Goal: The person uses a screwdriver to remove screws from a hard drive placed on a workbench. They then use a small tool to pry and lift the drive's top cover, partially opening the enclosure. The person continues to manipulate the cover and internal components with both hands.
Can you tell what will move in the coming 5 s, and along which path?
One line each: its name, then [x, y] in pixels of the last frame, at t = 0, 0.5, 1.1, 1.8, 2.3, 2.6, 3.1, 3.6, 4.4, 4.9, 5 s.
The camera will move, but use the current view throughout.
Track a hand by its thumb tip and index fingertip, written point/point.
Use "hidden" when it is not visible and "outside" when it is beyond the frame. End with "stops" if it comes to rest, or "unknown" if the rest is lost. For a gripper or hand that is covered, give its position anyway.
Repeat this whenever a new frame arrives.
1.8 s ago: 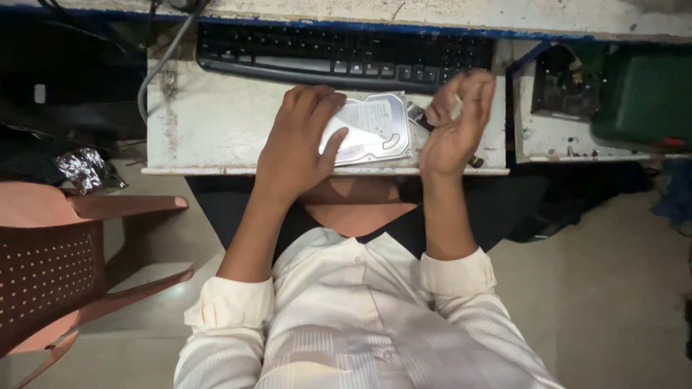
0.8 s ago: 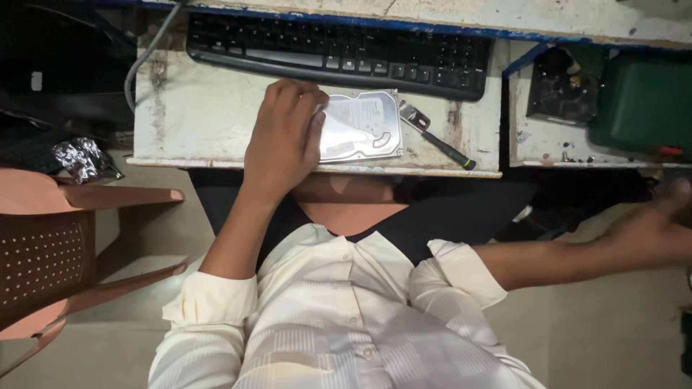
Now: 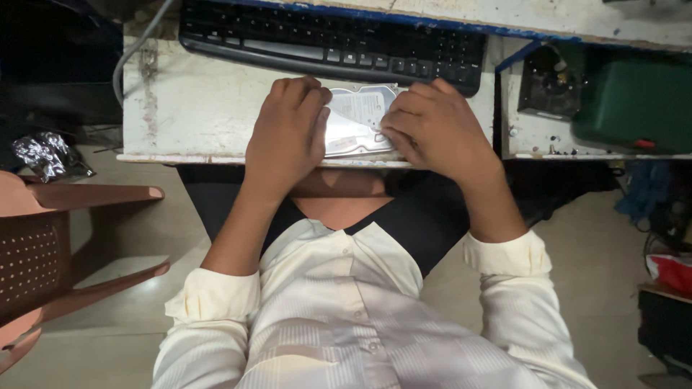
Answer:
black and green precision screwdriver: hidden hidden hidden hidden hidden hidden hidden hidden [446, 154] [434, 175] [432, 174]
left hand: [325, 115]/[328, 95] [335, 117]/[331, 95] [368, 133]/[369, 130] [363, 120]/[366, 119] [374, 128]/[370, 127] [367, 123]/[369, 120] [358, 132]/[364, 125] [371, 130]/[372, 128] [361, 138]/[392, 98] [377, 131]/[396, 97] [381, 130]/[397, 97]
right hand: [387, 132]/[389, 128] [387, 130]/[393, 124] [437, 84]/[435, 76] [424, 82]/[423, 75] [430, 80]/[430, 72] [432, 80]/[431, 71] [431, 79]/[431, 71] [427, 83]/[425, 75] [408, 121]/[410, 116] [396, 150]/[399, 141] [395, 149]/[400, 141]

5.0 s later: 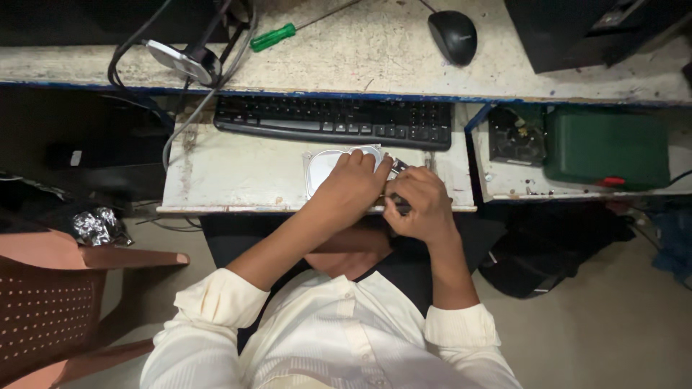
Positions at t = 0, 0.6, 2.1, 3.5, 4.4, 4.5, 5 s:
black and green precision screwdriver: [398, 202] [400, 201] [400, 197] [421, 177] [421, 157] [417, 158] [409, 145]
left hand: [376, 185]/[388, 157] [356, 168]/[365, 153] [365, 171]/[365, 165] [331, 145]/[342, 146] [392, 257]/[391, 243] [394, 255]/[387, 239] [312, 146]/[318, 124]
right hand: [388, 200]/[392, 192] [390, 198]/[387, 192] [391, 198]/[389, 193] [403, 172]/[408, 166] [421, 168]/[423, 153] [413, 163]/[414, 149] [408, 142]/[431, 106]

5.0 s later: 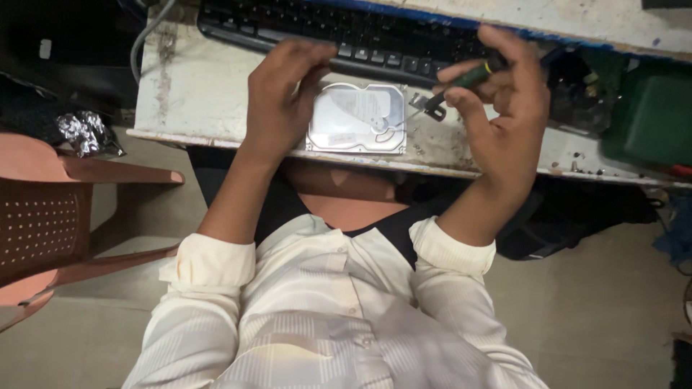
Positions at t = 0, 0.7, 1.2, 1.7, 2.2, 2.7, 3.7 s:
black and green precision screwdriver: [446, 90] [417, 85] [414, 84] [404, 94] [404, 98] [403, 89] [426, 83]
left hand: [322, 74]/[333, 45] [348, 90]/[341, 75] [352, 91]/[342, 80] [353, 92]/[343, 81] [350, 92]/[345, 79] [355, 90]/[345, 78] [352, 101]/[355, 93]
right hand: [444, 86]/[486, 40] [404, 81]/[439, 34] [400, 81]/[437, 34] [390, 92]/[409, 57] [377, 105]/[404, 62] [387, 88]/[407, 46] [433, 55]/[460, 37]

